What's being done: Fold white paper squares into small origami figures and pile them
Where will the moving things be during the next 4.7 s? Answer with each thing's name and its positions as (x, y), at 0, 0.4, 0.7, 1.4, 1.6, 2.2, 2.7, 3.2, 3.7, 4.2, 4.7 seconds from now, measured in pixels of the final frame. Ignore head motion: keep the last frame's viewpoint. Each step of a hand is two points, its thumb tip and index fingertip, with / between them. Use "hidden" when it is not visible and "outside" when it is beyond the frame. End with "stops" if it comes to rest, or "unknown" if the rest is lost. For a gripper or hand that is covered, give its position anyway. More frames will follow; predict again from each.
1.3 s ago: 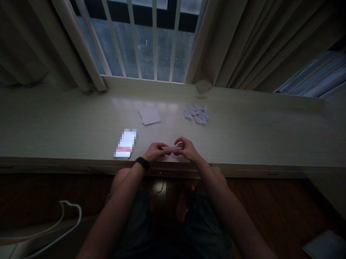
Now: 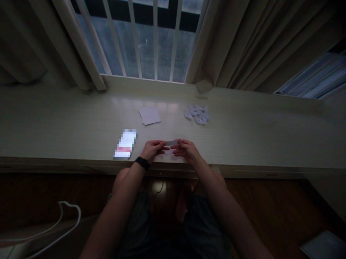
right hand: (177, 140)/(174, 142) (179, 141)/(177, 148) (178, 140)/(176, 148) (170, 147)/(172, 148) (171, 145)/(172, 147) (171, 145)/(172, 145) (172, 145)/(173, 146) (175, 141)/(176, 141) (174, 143)/(172, 138) (171, 150)/(169, 141) (174, 148)/(172, 142)

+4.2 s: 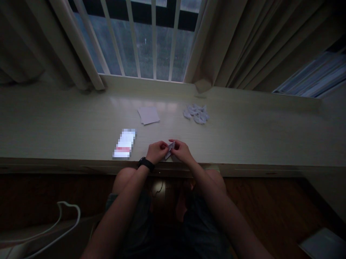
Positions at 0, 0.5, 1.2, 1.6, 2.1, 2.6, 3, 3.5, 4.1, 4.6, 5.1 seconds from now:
right hand: (171, 150)/(169, 141) (173, 148)/(171, 141) (173, 148)/(174, 149) (173, 148)/(175, 148) (172, 149)/(174, 144) (174, 149)/(174, 143) (172, 150)/(172, 143) (172, 150)/(172, 144) (173, 147)/(170, 144) (171, 150)/(168, 147) (172, 148)/(170, 147)

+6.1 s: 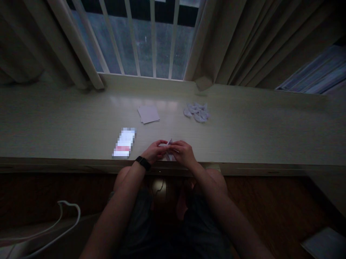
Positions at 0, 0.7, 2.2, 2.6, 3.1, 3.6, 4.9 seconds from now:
small white origami figure: (169, 148) (172, 147) (178, 138) (195, 118) stops
left hand: (170, 147)/(168, 144) (171, 145)/(170, 142) (176, 141)/(172, 135) (173, 140)/(171, 136) (172, 141)/(171, 137) (173, 140)/(171, 136) (148, 116)/(146, 118)
right hand: (169, 151)/(166, 149) (173, 146)/(170, 144) (181, 138)/(179, 138) (197, 119)/(198, 119) (195, 118)/(196, 118) (201, 123)/(201, 123) (182, 140)/(179, 141)

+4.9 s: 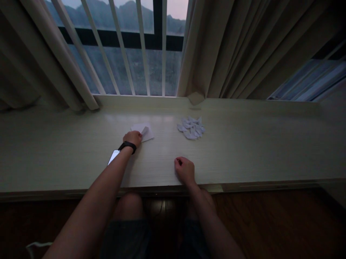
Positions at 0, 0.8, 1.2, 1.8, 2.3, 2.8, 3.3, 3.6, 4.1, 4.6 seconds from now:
white paper square: (143, 132) (157, 150) (166, 161) (164, 170) (162, 167) (164, 173) (167, 169) (167, 173) (169, 176) (169, 178)
left hand: (142, 136)/(140, 137) (155, 158)/(156, 159) (158, 175)/(163, 170) (156, 177)/(157, 174) (159, 176)/(157, 178) (161, 163)/(158, 156) (165, 163)/(164, 162) (165, 167)/(164, 162) (165, 169)/(163, 163) (165, 170)/(164, 163)
right hand: (177, 160)/(175, 161) (174, 163)/(174, 154) (175, 167)/(170, 163) (174, 172)/(173, 169) (173, 164)/(173, 164) (172, 167)/(175, 164) (173, 161)/(175, 154) (170, 163)/(170, 157) (169, 165)/(169, 161) (169, 165)/(169, 161)

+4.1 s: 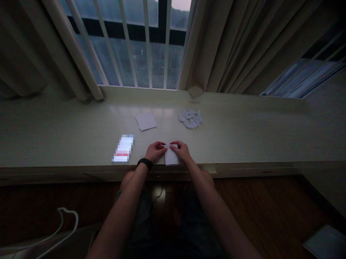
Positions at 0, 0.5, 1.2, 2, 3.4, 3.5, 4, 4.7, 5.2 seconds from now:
left hand: (168, 149)/(166, 145) (168, 149)/(166, 145) (168, 149)/(167, 145) (168, 150)/(166, 144) (166, 146)/(164, 143) (166, 146)/(164, 143) (166, 146)/(164, 143) (163, 144)/(163, 143) (168, 149)/(166, 150)
right hand: (171, 146)/(171, 144) (171, 147)/(171, 144) (170, 147)/(171, 144) (171, 148)/(171, 143) (172, 144)/(172, 146) (173, 144)/(173, 146) (174, 142)/(173, 145) (173, 145)/(173, 146) (170, 151)/(170, 153)

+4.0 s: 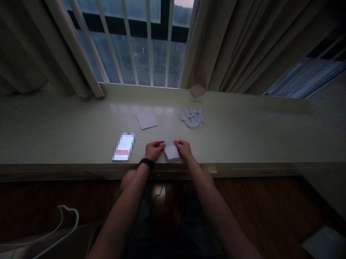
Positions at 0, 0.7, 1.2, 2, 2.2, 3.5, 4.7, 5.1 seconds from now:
white paper square: (171, 150) (171, 150) (171, 158) (170, 158) (171, 157) (167, 154) (169, 153) (171, 152)
left hand: (166, 145)/(165, 142) (164, 143)/(164, 141) (169, 148)/(167, 148) (167, 146)/(166, 150) (167, 146)/(165, 149) (164, 152)/(167, 147) stops
right hand: (174, 141)/(173, 144) (174, 144)/(174, 145) (170, 150)/(170, 152) (169, 150)/(170, 152) (172, 151)/(174, 153) (170, 152)/(167, 146) (175, 148)/(174, 148) (182, 146)/(183, 148)

